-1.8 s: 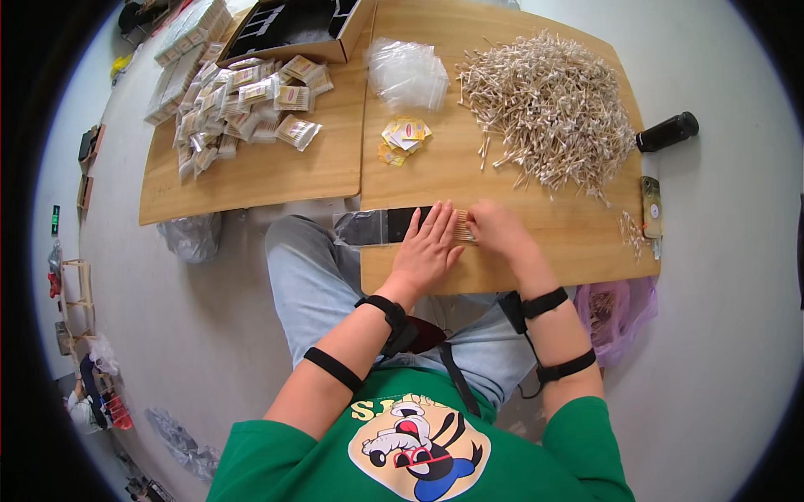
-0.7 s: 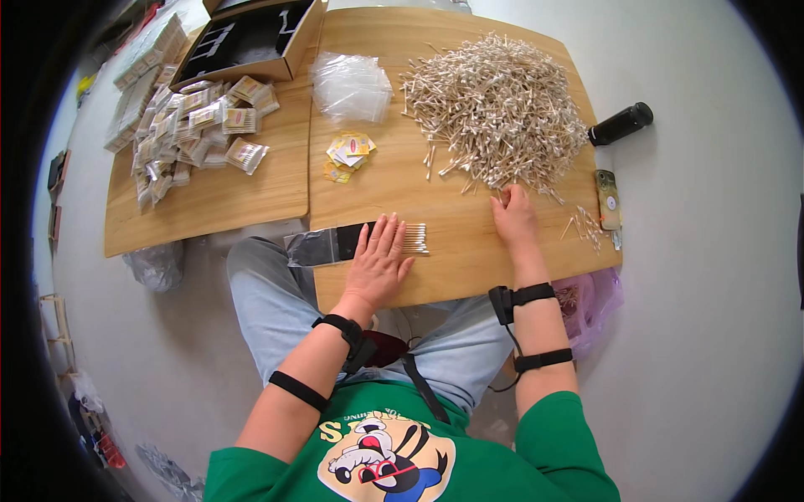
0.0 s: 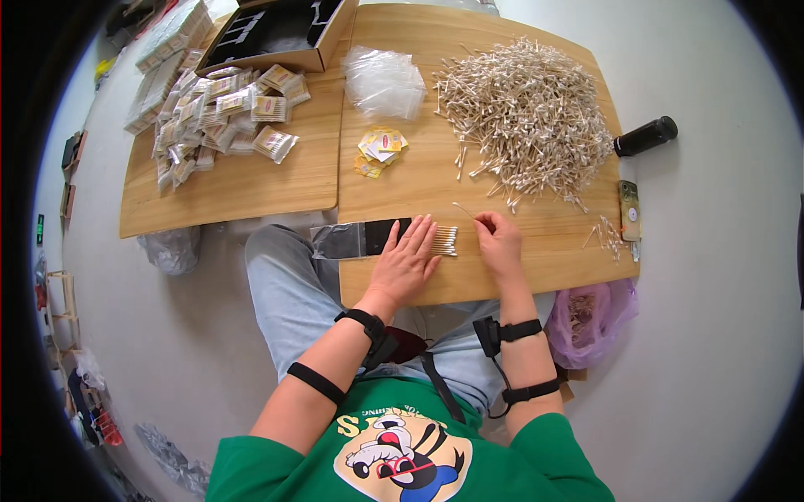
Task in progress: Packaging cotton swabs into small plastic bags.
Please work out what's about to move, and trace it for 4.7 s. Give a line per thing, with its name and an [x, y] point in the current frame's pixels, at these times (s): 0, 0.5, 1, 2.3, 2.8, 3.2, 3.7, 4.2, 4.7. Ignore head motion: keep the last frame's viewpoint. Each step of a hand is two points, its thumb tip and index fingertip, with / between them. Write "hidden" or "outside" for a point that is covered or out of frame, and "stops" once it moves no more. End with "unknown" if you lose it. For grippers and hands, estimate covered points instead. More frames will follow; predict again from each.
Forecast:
cotton swab: [466, 211] [585, 234] hidden hidden hidden hidden hidden hidden hidden
cotton swab: hidden hidden [451, 187] [451, 187] [451, 187] [443, 201] [596, 236] hidden hidden
right hand: [478, 221]/[479, 217] [572, 236]/[577, 235] [493, 223]/[500, 224] [579, 242]/[583, 246] [491, 207]/[494, 199] [458, 205]/[460, 203] [583, 241]/[588, 237] [441, 236]/[436, 218] [436, 249]/[445, 214]

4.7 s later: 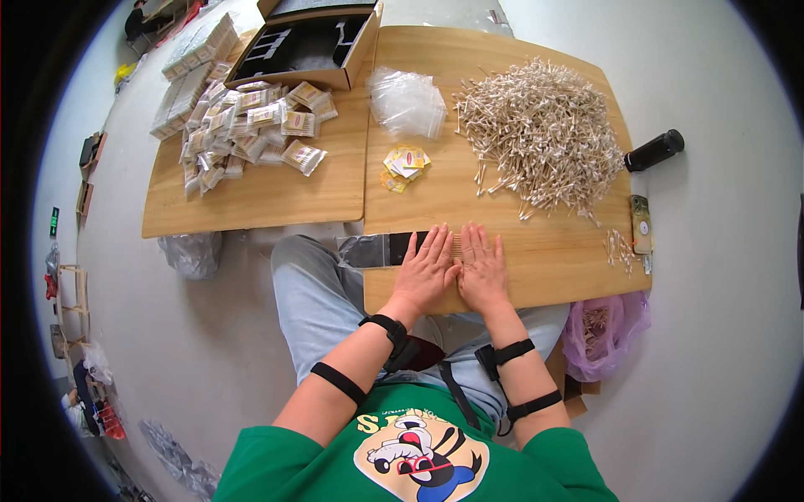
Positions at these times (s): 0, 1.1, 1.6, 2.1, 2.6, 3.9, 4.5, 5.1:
row of cotton swabs: [456, 247] hidden [391, 249] [387, 250] [387, 251] [398, 250] stops
yellow paper label: hidden hidden hidden hidden hidden [400, 238] [389, 254] [388, 254]
left hand: [458, 267]/[449, 234] [384, 253]/[378, 250] [352, 233]/[341, 229] [366, 229]/[358, 230] [368, 230]/[360, 231] [387, 236]/[366, 228] stops

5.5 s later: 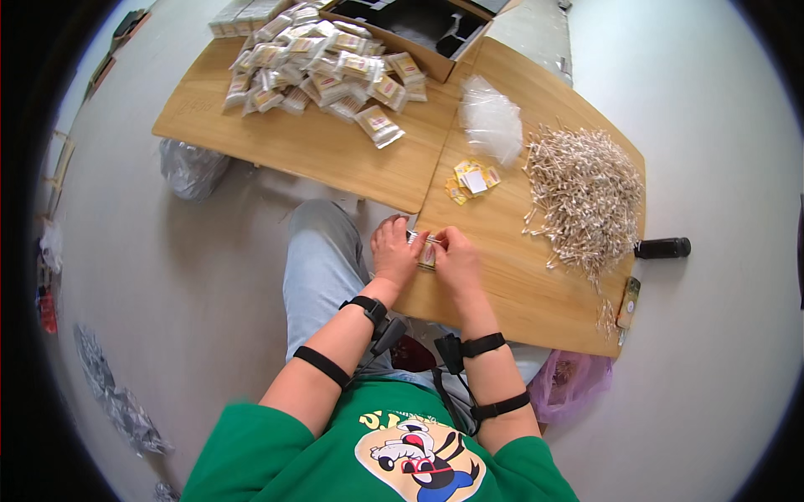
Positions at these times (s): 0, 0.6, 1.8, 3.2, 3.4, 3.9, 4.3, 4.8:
left hand: [425, 235]/[405, 217] [410, 233]/[397, 217] [470, 282]/[484, 264] stops
right hand: [435, 244]/[439, 240] [497, 257]/[512, 238] [502, 273]/[509, 274] [515, 284]/[518, 284] [579, 304]/[579, 305] [514, 248]/[522, 251] [500, 260]/[504, 260] [519, 267]/[522, 269]

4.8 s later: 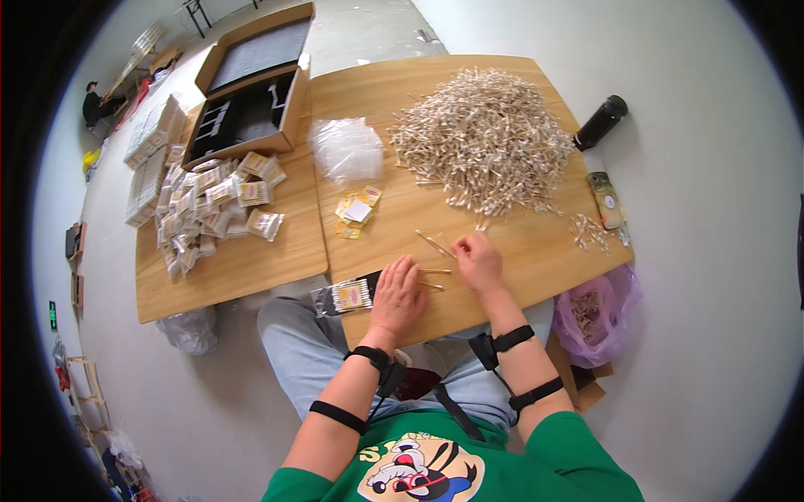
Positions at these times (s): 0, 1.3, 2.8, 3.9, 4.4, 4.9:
cotton swab: hidden hidden [495, 247] [521, 238] stops
right hand: [456, 248]/[462, 248] [464, 237]/[472, 237] [501, 255]/[498, 256] [466, 248]/[472, 247] [471, 224]/[476, 223] [453, 226]/[459, 224]

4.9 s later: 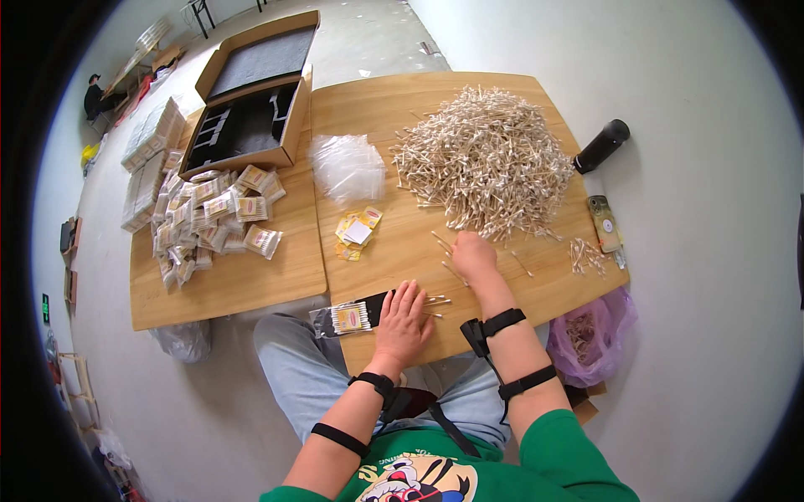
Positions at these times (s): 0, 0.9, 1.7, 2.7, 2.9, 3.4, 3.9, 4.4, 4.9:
right hand: [453, 248]/[459, 246] [509, 267]/[514, 264] [467, 248]/[472, 244] [455, 308]/[466, 277] [441, 315]/[455, 278] [457, 310]/[451, 304] [452, 307]/[448, 303] [463, 320]/[456, 307] [496, 286]/[512, 257]

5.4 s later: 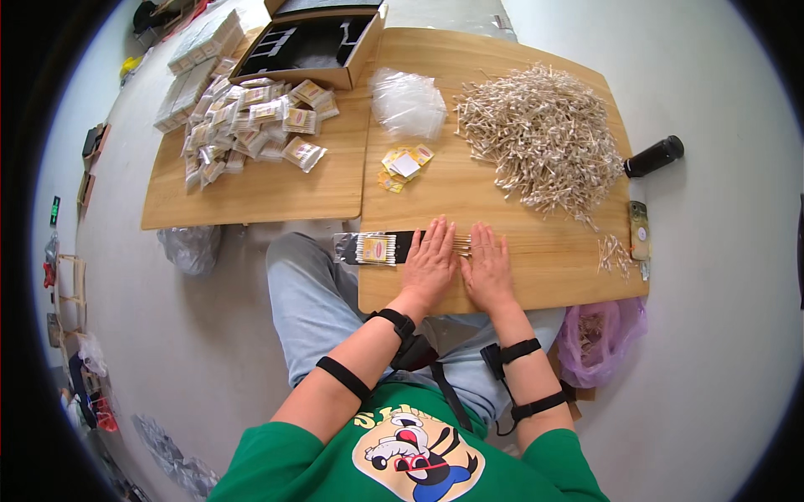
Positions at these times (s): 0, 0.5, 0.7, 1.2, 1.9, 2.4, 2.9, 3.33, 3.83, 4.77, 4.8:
left hand: [455, 255]/[449, 224] [460, 260]/[453, 226] [422, 262]/[416, 225] [404, 254]/[391, 222] [459, 264]/[450, 230] [460, 265]/[454, 236] [460, 265]/[456, 239] [458, 265]/[457, 242] [460, 268]/[458, 239] stops
right hand: [460, 261]/[474, 228] [460, 256]/[465, 225] [459, 253]/[467, 224] [459, 253]/[469, 223] [460, 264]/[464, 233] [503, 222]/[520, 199] [491, 228]/[498, 210] [482, 221]/[487, 220] [547, 246]/[550, 247] [497, 222]/[499, 220] [504, 223]/[506, 221]

